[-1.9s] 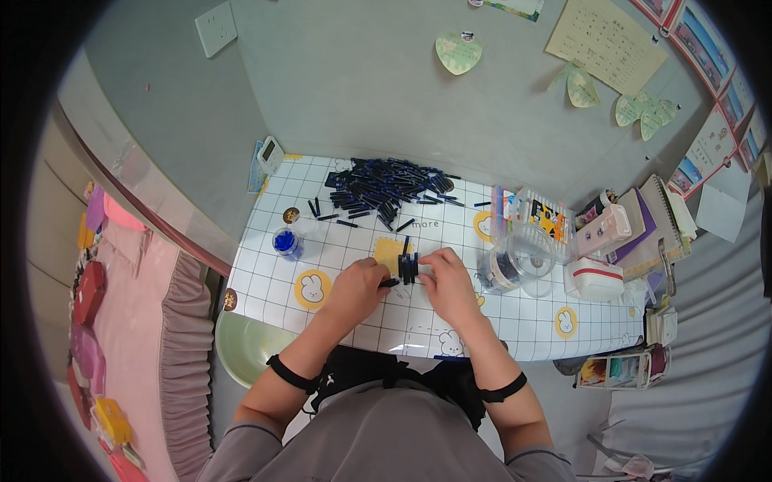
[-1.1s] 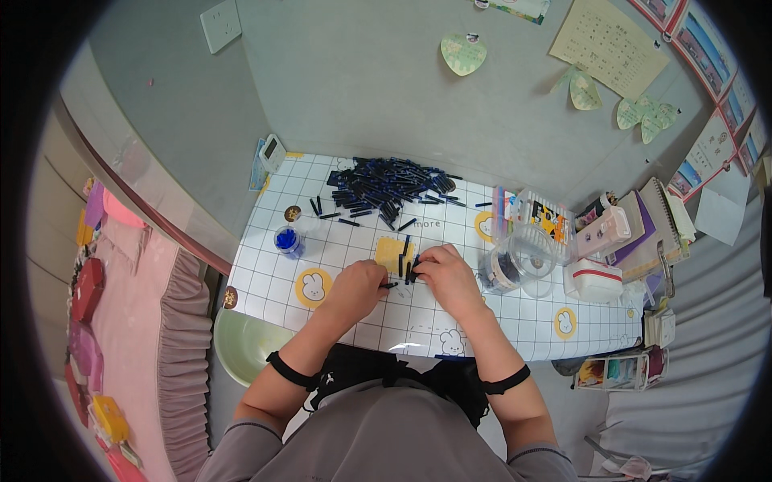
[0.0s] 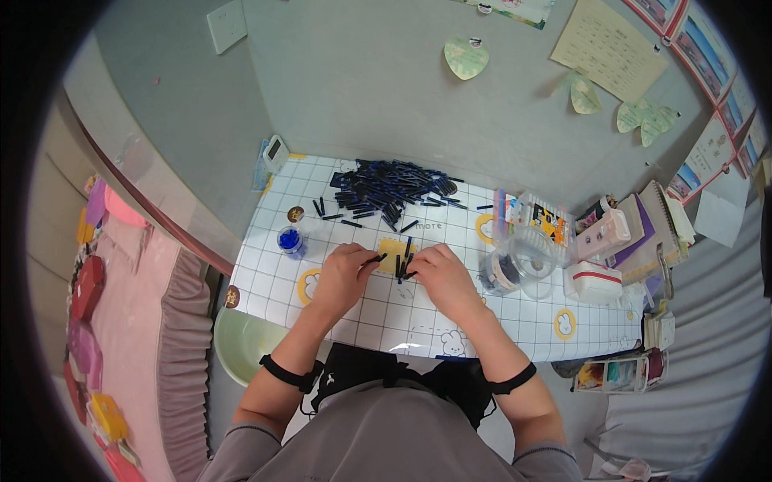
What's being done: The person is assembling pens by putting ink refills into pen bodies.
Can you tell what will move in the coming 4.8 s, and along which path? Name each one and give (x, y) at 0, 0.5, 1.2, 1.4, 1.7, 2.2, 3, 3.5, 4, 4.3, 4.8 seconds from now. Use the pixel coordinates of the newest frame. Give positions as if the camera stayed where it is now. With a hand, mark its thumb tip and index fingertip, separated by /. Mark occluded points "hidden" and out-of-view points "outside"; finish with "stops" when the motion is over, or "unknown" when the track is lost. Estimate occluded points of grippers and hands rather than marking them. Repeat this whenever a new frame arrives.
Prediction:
bunch of dark blue ink cartridges: (408, 272) (422, 290) (422, 304) (424, 303) (424, 304) (439, 303) (531, 256) hidden hidden hidden hidden
bunch of dark blue ink cartridges: hidden hidden hidden hidden hidden hidden hidden hidden hidden (428, 279) (419, 266)
left hand: (374, 260)/(375, 251) (418, 296)/(416, 286) (418, 308)/(419, 296) (418, 308)/(418, 297) (416, 309)/(417, 297) (435, 305)/(439, 296) (523, 257)/(532, 242) (504, 255)/(517, 231) (371, 266)/(367, 246) (366, 272)/(361, 266) (385, 266)/(389, 258)
right hand: (418, 275)/(410, 268) (426, 296)/(431, 285) (427, 308)/(430, 296) (427, 308)/(430, 296) (425, 310)/(429, 297) (439, 309)/(445, 299) (529, 266)/(537, 251) (521, 262)/(535, 239) (429, 277)/(430, 256) (436, 282)/(435, 274) (424, 269)/(421, 260)

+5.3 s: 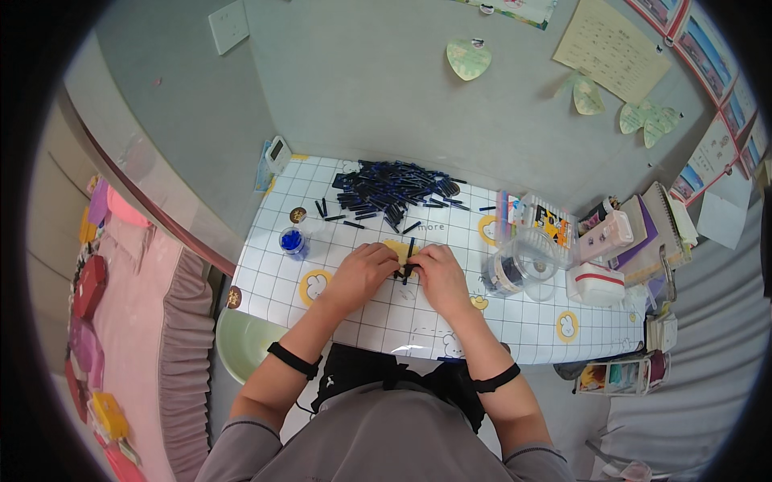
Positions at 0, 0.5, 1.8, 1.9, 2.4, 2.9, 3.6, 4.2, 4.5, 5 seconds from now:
bunch of dark blue ink cartridges: (405, 269) (410, 275) (417, 296) (417, 297) (416, 300) (416, 301) (415, 303) (493, 297) (537, 268) (537, 263)
left hand: (388, 272)/(395, 265) (382, 275)/(390, 270) (409, 300)/(408, 287) (411, 300)/(409, 287) (408, 303)/(409, 293) (409, 305)/(412, 293) (410, 306)/(410, 298) (482, 295)/(485, 287) (519, 268)/(522, 256) (521, 258)/(530, 242)
right hand: (417, 268)/(412, 259) (425, 272)/(423, 267) (421, 301)/(424, 288) (420, 302)/(424, 290) (420, 303)/(423, 292) (420, 305)/(422, 294) (419, 307)/(420, 296) (488, 303)/(497, 292) (543, 276)/(550, 265) (537, 265)/(548, 254)

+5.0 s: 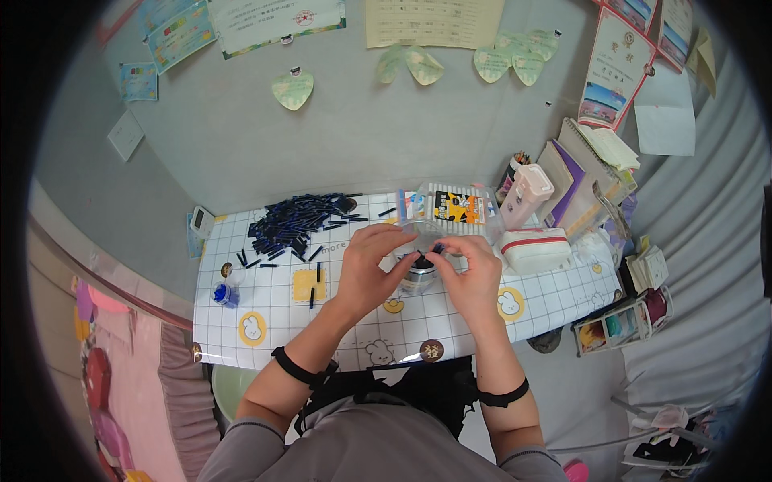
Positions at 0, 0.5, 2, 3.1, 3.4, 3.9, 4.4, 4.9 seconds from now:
heap of dark blue ink cartridges: hidden hidden (293, 249) (308, 280) stops
left hand: (412, 253)/(413, 234) (350, 252)/(349, 237) (310, 273)/(292, 243) (320, 319)/(311, 295) (320, 329)/(313, 305) (319, 324)/(313, 315) (314, 326)/(312, 313) (318, 329)/(315, 320)
right hand: (434, 254)/(441, 239) (381, 254)/(390, 227) (316, 269)/(307, 243) (346, 310)/(337, 285) (348, 309)/(339, 294) (348, 314)/(340, 303) (336, 319)/(330, 313) (331, 321)/(330, 314)

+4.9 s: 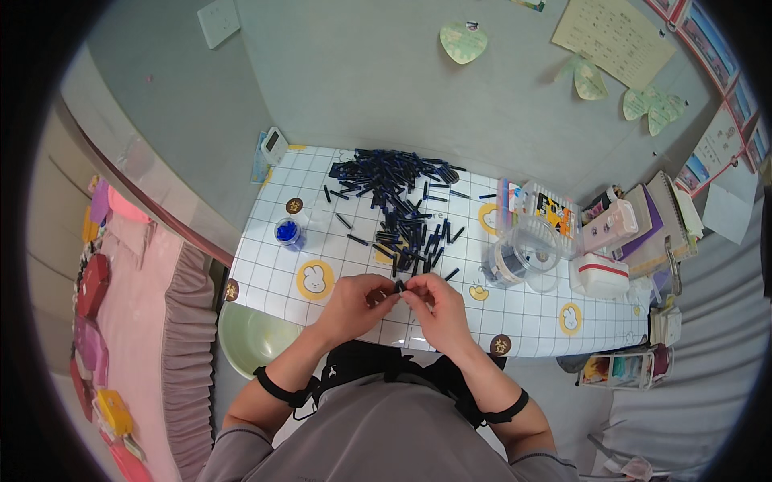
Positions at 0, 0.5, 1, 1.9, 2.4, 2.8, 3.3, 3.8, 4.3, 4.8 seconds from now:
bunch of dark blue ink cartridges: (399, 287) (408, 294) (394, 284) (389, 283) (393, 281) (412, 288) (416, 299) (415, 302) (416, 305) (416, 308)
left hand: (391, 296)/(390, 286) (404, 301)/(407, 298) (397, 288)/(390, 281) (393, 287)/(388, 279) (396, 286)/(392, 277) (405, 293)/(405, 283) (410, 303)/(413, 292) (410, 305)/(414, 293) stops
right hand: (408, 291)/(410, 284) (415, 302)/(415, 296) (453, 289)/(445, 276) (442, 263)/(439, 256) (435, 263)/(432, 255) (426, 291)/(431, 281) (421, 304)/(425, 295) stops

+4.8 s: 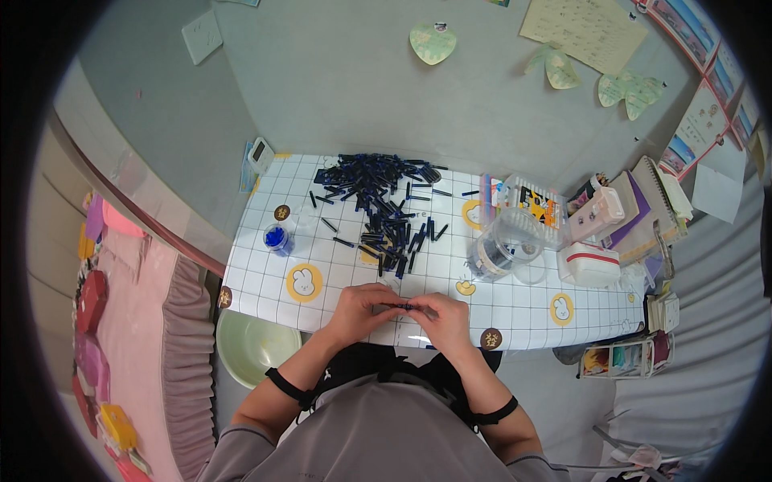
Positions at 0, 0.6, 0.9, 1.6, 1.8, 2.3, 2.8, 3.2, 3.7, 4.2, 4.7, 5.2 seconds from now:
bunch of dark blue ink cartridges: (405, 306) (511, 254) (519, 240) hidden hidden hidden hidden hidden hidden hidden hidden hidden
bunch of dark blue ink cartridges: hidden hidden hidden hidden hidden (399, 266) (401, 268) (407, 276) (412, 279) (408, 283) (409, 268) (397, 281)
left hand: (399, 309)/(403, 296) (500, 255)/(507, 242) (509, 242)/(516, 228) (412, 240)/(418, 220) (378, 261)/(381, 242) (390, 291)/(393, 258) (383, 288)/(389, 264) (384, 280)/(383, 261) (392, 266)/(385, 261) (384, 276)/(383, 269) (379, 265)/(380, 260) (391, 287)/(388, 276)
right hand: (408, 308)/(412, 297) (508, 261)/(517, 250) (520, 245)/(528, 233) (455, 261)/(465, 243) (414, 274)/(423, 249) (400, 285)/(409, 253) (396, 284)/(403, 255) (407, 291)/(404, 265) (415, 285)/(414, 270) (418, 291)/(420, 280) (424, 272)/(423, 265) (401, 287)/(406, 275)

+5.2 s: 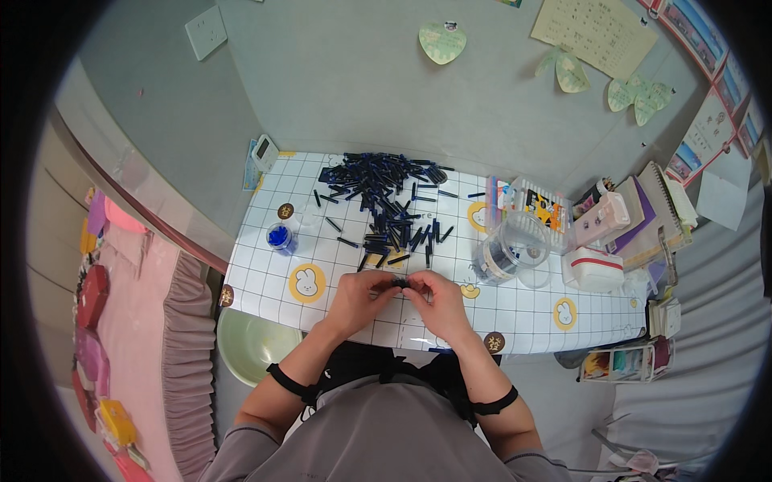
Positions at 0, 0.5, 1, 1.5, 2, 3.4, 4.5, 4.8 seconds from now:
bunch of dark blue ink cartridges: (401, 283) (404, 292) (402, 297) (402, 298) (414, 295) (518, 243) hidden hidden
left hand: (395, 289)/(392, 278) (394, 295)/(395, 283) (393, 302)/(396, 289) (393, 302)/(396, 290) (405, 299)/(409, 286) (498, 234)/(511, 214) (372, 267)/(369, 234) (371, 278)/(372, 251)
right hand: (404, 289)/(409, 277) (406, 297)/(411, 285) (406, 301)/(408, 289) (404, 303)/(408, 291) (416, 300)/(417, 287) (520, 249)/(534, 230) (401, 265)/(425, 228) (392, 281)/(407, 240)

